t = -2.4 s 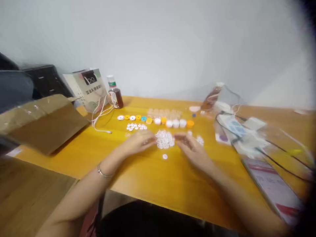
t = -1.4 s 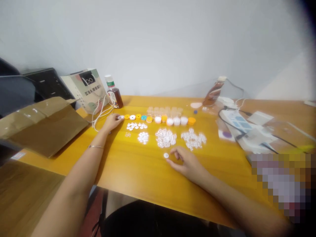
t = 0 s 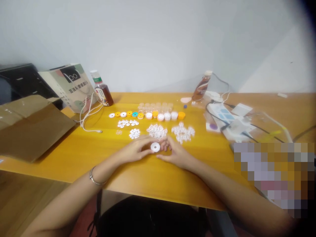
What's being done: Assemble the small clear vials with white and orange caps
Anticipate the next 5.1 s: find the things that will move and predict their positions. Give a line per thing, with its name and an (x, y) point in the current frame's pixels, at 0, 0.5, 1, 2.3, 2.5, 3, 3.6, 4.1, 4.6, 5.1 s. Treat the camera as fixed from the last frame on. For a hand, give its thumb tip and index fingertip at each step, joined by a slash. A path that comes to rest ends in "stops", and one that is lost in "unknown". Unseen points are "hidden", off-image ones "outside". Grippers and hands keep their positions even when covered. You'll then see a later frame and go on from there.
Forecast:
tiny clear pin: hidden hidden hidden hidden hidden (122, 129) (154, 143) (156, 146) stops
left hand: (154, 152)/(160, 142) (155, 154)/(161, 143) (155, 154)/(160, 146) (120, 131)/(120, 131) (122, 132)/(121, 131) (121, 132)/(121, 132) (151, 144)/(150, 144) (157, 148)/(155, 149) (156, 149)/(159, 147) (155, 148)/(158, 146)
right hand: (159, 155)/(160, 145) (159, 152)/(160, 148) (160, 153)/(158, 148) (160, 150)/(159, 148) (160, 150)/(159, 148) (160, 150)/(159, 148) (159, 147)/(158, 147) (157, 148)/(159, 150) (158, 146)/(159, 149) (159, 145)/(160, 147)

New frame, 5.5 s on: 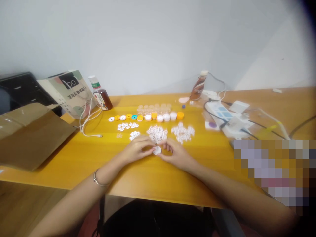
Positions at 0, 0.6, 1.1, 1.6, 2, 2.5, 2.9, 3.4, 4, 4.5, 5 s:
left hand: (154, 150)/(156, 148) (155, 150)/(157, 149) (156, 151)/(158, 150) (157, 151)/(159, 151) (156, 152)/(158, 151) (156, 152)/(159, 152) (157, 152)/(158, 152) (149, 154)/(156, 151) (150, 154)/(157, 153) (150, 156)/(158, 154) (153, 157)/(157, 155)
right hand: (159, 153)/(160, 148) (159, 153)/(159, 149) (159, 153)/(158, 149) (159, 154)/(158, 150) (159, 153)/(158, 149) (159, 155)/(157, 148) (159, 155)/(157, 149) (159, 155)/(156, 152) (158, 155)/(156, 155) (159, 155)/(157, 156) (159, 154)/(159, 156)

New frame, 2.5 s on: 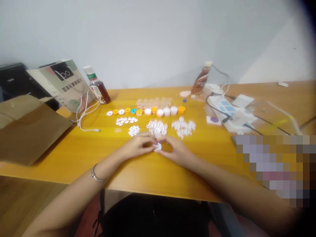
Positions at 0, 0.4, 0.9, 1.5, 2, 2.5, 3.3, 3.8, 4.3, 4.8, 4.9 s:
small white plastic insert: hidden hidden hidden hidden hidden hidden hidden hidden (138, 131) (155, 143) (155, 144)
left hand: (156, 147)/(159, 146) (156, 147)/(158, 147) (149, 149)/(156, 146) (149, 149)/(157, 148) (150, 151)/(157, 149) (152, 151)/(157, 150) (134, 128)/(135, 129) (134, 129)/(134, 130) (139, 131)/(139, 131) (154, 143)/(156, 145) (155, 144)/(156, 146)
right hand: (159, 150)/(157, 143) (158, 150)/(156, 144) (158, 150)/(156, 147) (158, 150)/(156, 150) (158, 149)/(157, 151) (159, 149)/(159, 151) (159, 149)/(159, 145) stops

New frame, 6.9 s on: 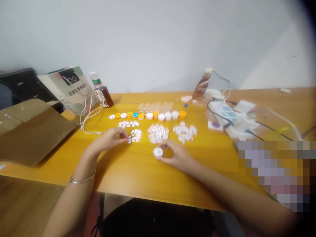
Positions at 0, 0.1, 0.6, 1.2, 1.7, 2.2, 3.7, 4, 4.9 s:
tiny clear pin: hidden hidden (126, 135) (144, 139) (156, 152) (156, 152) hidden hidden hidden
left hand: (129, 140)/(129, 140) (128, 142)/(127, 141) (126, 136)/(127, 135) (142, 142)/(144, 142) (155, 153)/(157, 155) (155, 153)/(154, 155) (156, 153)/(154, 149) (156, 153)/(154, 150) (156, 153)/(157, 153)

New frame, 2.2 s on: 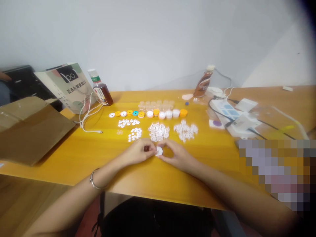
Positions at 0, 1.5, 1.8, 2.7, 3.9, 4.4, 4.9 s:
white disc with center hole: (159, 151) (158, 151) (158, 151) (159, 152) (161, 142) stops
left hand: (156, 152)/(155, 154) (156, 152)/(154, 148) (157, 152)/(155, 149) (157, 152)/(158, 152) (156, 145)/(157, 142) (159, 146)/(157, 145) (159, 147)/(158, 145)
right hand: (160, 155)/(158, 147) (160, 156)/(157, 149) (160, 155)/(157, 149) (160, 155)/(157, 149) (161, 149)/(162, 140) stops

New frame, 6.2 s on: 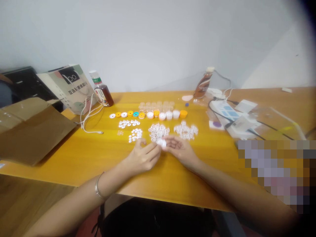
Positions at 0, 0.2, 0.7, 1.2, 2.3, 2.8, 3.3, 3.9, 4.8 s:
white disc with center hole: (161, 143) (162, 144) (162, 143) (160, 143) (161, 142) (162, 142) (165, 137) (165, 140) (166, 141)
orange cap: (157, 113) (157, 113) (157, 113) (157, 113) (157, 113) (158, 111) (156, 131) (161, 137) (165, 140)
left hand: (155, 152)/(159, 153) (155, 151)/(161, 153) (152, 145)/(158, 144) (153, 141)/(156, 138) (154, 114)/(155, 114) (154, 113)/(155, 114) (150, 134)/(151, 130) (154, 141)/(159, 133) (159, 146)/(165, 135)
right hand: (163, 148)/(163, 140) (163, 148)/(162, 140) (164, 148)/(164, 139) (162, 149)/(161, 140) (163, 147)/(162, 137) (164, 147)/(162, 138) (167, 143)/(165, 132) (166, 147)/(163, 135) (165, 148)/(162, 137)

